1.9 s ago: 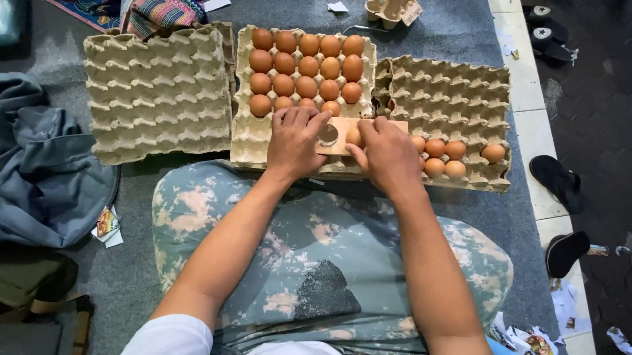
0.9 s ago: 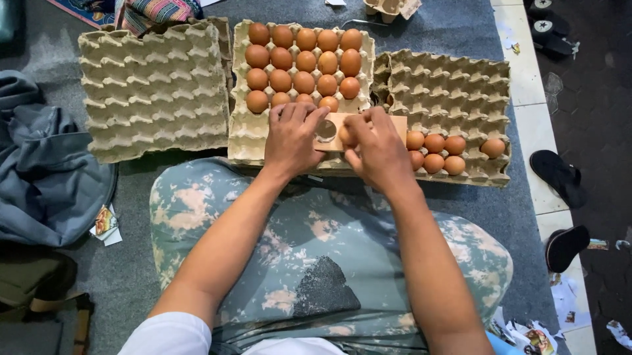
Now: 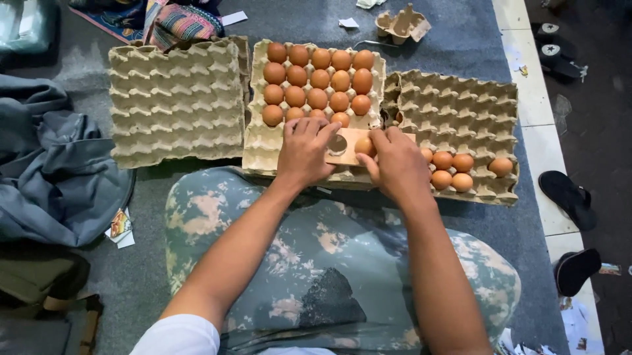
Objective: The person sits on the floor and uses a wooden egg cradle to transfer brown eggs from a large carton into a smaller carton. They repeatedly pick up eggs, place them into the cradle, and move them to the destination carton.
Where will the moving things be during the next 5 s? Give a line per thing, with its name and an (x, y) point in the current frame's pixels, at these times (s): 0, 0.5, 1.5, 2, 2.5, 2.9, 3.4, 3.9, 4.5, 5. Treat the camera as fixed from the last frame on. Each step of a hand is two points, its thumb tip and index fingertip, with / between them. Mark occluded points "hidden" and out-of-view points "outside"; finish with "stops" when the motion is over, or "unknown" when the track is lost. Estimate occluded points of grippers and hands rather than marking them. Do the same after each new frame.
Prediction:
wooden egg cradle with three holes: (352, 146) (351, 147) (351, 147) (351, 148) (350, 147) (350, 147) (350, 148) (353, 149) (353, 149) (278, 109)
brown egg: (364, 147) (363, 145) (396, 146) (398, 148) (380, 146) (365, 144) (368, 145) (522, 169) (491, 184) (471, 181)
left hand: (327, 155)/(340, 124) (326, 154)/(340, 123) (327, 156)/(339, 125) (326, 157)/(340, 125) (330, 155)/(340, 125) (329, 156)/(339, 126) (338, 158)/(341, 127) (333, 158)/(339, 129) (326, 151)/(340, 124) (269, 133)/(254, 93)
right hand: (363, 161)/(370, 140) (360, 163)/(362, 144) (395, 161)/(403, 137) (392, 159)/(408, 144) (362, 161)/(354, 139) (359, 159)/(368, 141) (362, 166)/(358, 141) (518, 174)/(537, 173) (500, 152)/(524, 145) (350, 135)/(352, 111)

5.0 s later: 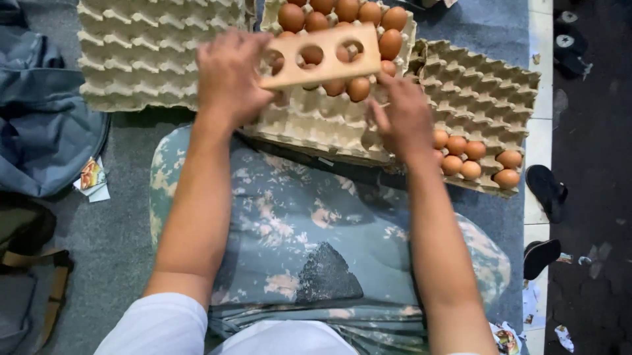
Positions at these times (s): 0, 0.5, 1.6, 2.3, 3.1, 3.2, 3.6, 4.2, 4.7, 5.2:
wooden egg cradle with three holes: (296, 59) (310, 70) (319, 64) (323, 75) (334, 86) (334, 84) (338, 85) (342, 90) (348, 107) (370, 76)
brown egg: (358, 89) hidden (383, 91) (425, 75) (384, 89) (387, 86) (390, 90) (439, 73) (366, 112) (392, 95)
left hand: (280, 87)/(270, 34) (295, 87)/(289, 44) (294, 81)/(297, 41) (305, 93)/(303, 50) (309, 92)/(316, 55) (310, 92)/(316, 53) (314, 95)/(320, 55) (313, 93)/(327, 58) (319, 106)/(343, 76) (326, 90)/(336, 56)
right hand: (374, 102)/(382, 76) (376, 81)/(394, 79) (381, 103)/(400, 80) (435, 89)/(436, 56) (379, 105)/(391, 81) (381, 101)/(402, 76) (435, 80)/(395, 68) (417, 82)/(438, 58) (357, 126)/(372, 101) (367, 101)/(396, 83)

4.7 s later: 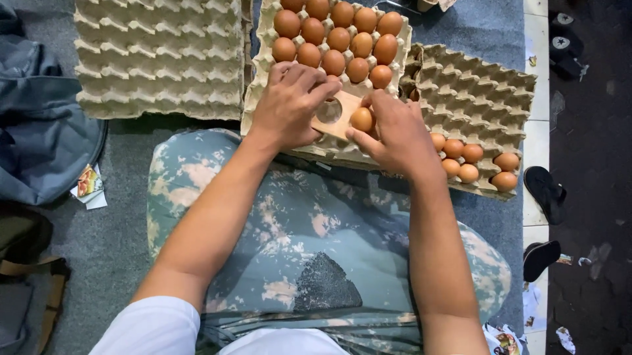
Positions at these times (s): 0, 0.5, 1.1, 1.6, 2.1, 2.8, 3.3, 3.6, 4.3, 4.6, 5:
wooden egg cradle with three holes: (343, 115) (364, 85) (335, 95) (322, 99) (325, 96) (353, 75) (313, 85) (308, 86) (311, 108) (302, 114) (298, 100)
brown egg: (361, 119) (386, 103) (359, 106) (338, 108) (346, 113) (350, 120) (350, 120) (349, 121) (360, 111) (346, 120) (344, 125)
left hand: (315, 113)/(337, 85) (321, 99)/(331, 66) (318, 110)/(336, 107) (352, 122)/(352, 90) (353, 126)/(362, 95) (324, 94)/(287, 40) (286, 94)/(302, 59) (283, 100)/(296, 61) (288, 111)/(306, 83) (277, 116)/(293, 94) (275, 115)/(289, 77)
right hand: (353, 133)/(366, 109) (362, 109)/(390, 91) (352, 141)/(367, 72) (337, 155)/(357, 106) (342, 143)/(359, 108) (366, 128)/(383, 72) (373, 110)/(399, 66) (353, 138)/(360, 112) (358, 124)/(366, 99) (351, 129)/(352, 110) (383, 130)/(370, 118)

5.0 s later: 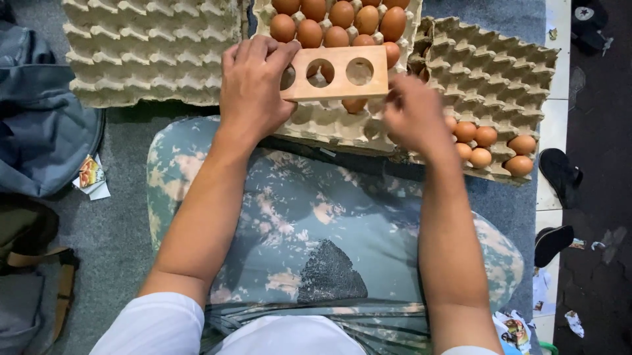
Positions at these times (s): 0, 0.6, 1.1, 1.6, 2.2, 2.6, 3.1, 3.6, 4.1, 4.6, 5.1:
wooden egg cradle with three holes: (305, 74) (293, 61) (311, 84) (310, 81) (372, 53) (445, 4) (453, 10) (453, 9) (380, 19) (259, 45) (281, 48)
brown egg: (354, 103) (404, 69) (364, 91) (355, 100) (355, 100) (313, 80) (270, 58) (234, 41) hidden hidden hidden
brown egg: (327, 69) (327, 69) (327, 69) (327, 69) (327, 69) (327, 69) (327, 69) (327, 69) (327, 69) (327, 69) (349, 70)
left hand: (280, 91)/(295, 48) (264, 80)/(278, 35) (283, 87)/(308, 56) (282, 87)/(305, 53) (359, 87)/(355, 59) (373, 115)/(379, 96) (370, 85)/(380, 72) (233, 47)/(233, 34) (292, 40)/outside (246, 65)/(252, 7) (275, 76)/(276, 13)
right hand: (398, 109)/(383, 94) (399, 76)/(418, 66) (369, 107)/(370, 76) (398, 86)/(392, 86) (456, 57)/(443, 56) (513, 56)/(496, 54) (523, 57)/(506, 53) (523, 57)/(506, 50) (446, 55)/(442, 54) (343, 89)/(354, 58) (345, 85)/(357, 53)

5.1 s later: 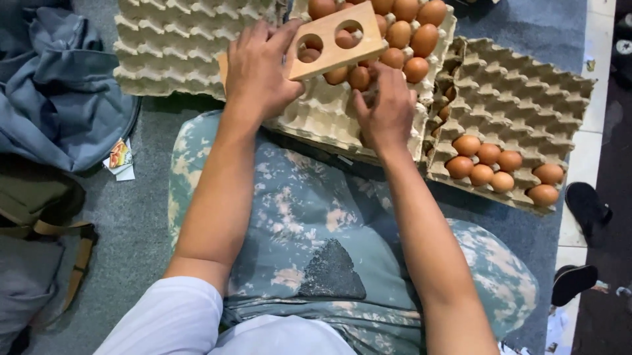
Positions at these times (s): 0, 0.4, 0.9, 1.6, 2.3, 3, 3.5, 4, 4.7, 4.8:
wooden egg cradle with three holes: (299, 53) (301, 61) (317, 88) (318, 90) (321, 88) (320, 91) (321, 90) (321, 92) (333, 101) (333, 101)
brown egg: (360, 78) (424, 70) (360, 93) (362, 95) (363, 90) (361, 99) (366, 98) (370, 100) (358, 105) (359, 105)
left hand: (291, 80)/(297, 21) (295, 83)/(305, 29) (299, 97)/(327, 61) (303, 104)/(329, 62) (306, 101)/(333, 59) (305, 99)/(334, 62) (305, 103)/(333, 61) (305, 103)/(334, 66) (328, 111)/(353, 73) (329, 109)/(353, 74)
right hand: (358, 93)/(372, 63) (413, 81)/(426, 67) (366, 117)/(368, 84) (361, 114)/(376, 84) (371, 111)/(370, 79) (370, 117)/(360, 109) (364, 115)/(363, 87) (363, 115)/(374, 83) (370, 118)/(363, 83) (370, 118)/(365, 88)

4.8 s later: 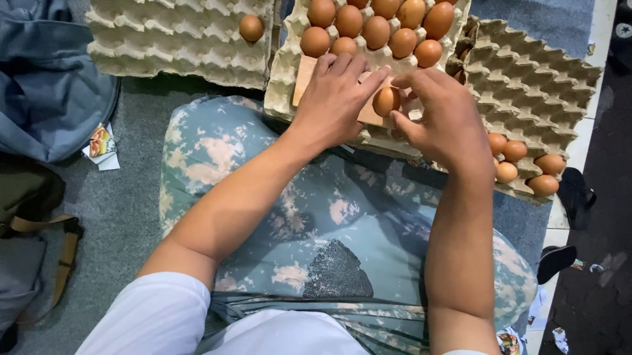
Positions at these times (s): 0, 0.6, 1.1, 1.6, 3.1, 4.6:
wooden egg cradle with three holes: (357, 96) (373, 77) (346, 47) (339, 34) (382, 125) (380, 116)
brown egg: (387, 102) (386, 102) (389, 99) (410, 79) (435, 84) (401, 102)
left hand: (351, 103)/(383, 66) (356, 89)/(378, 39) (330, 69)/(348, 2) (351, 72)/outside (378, 127)/(399, 121) (371, 118)/(392, 109)
right hand: (400, 118)/(399, 85) (466, 82)/(455, 77) (388, 112)/(396, 94) (416, 77)/(420, 72) (418, 102)/(428, 65) (394, 120)/(404, 88)

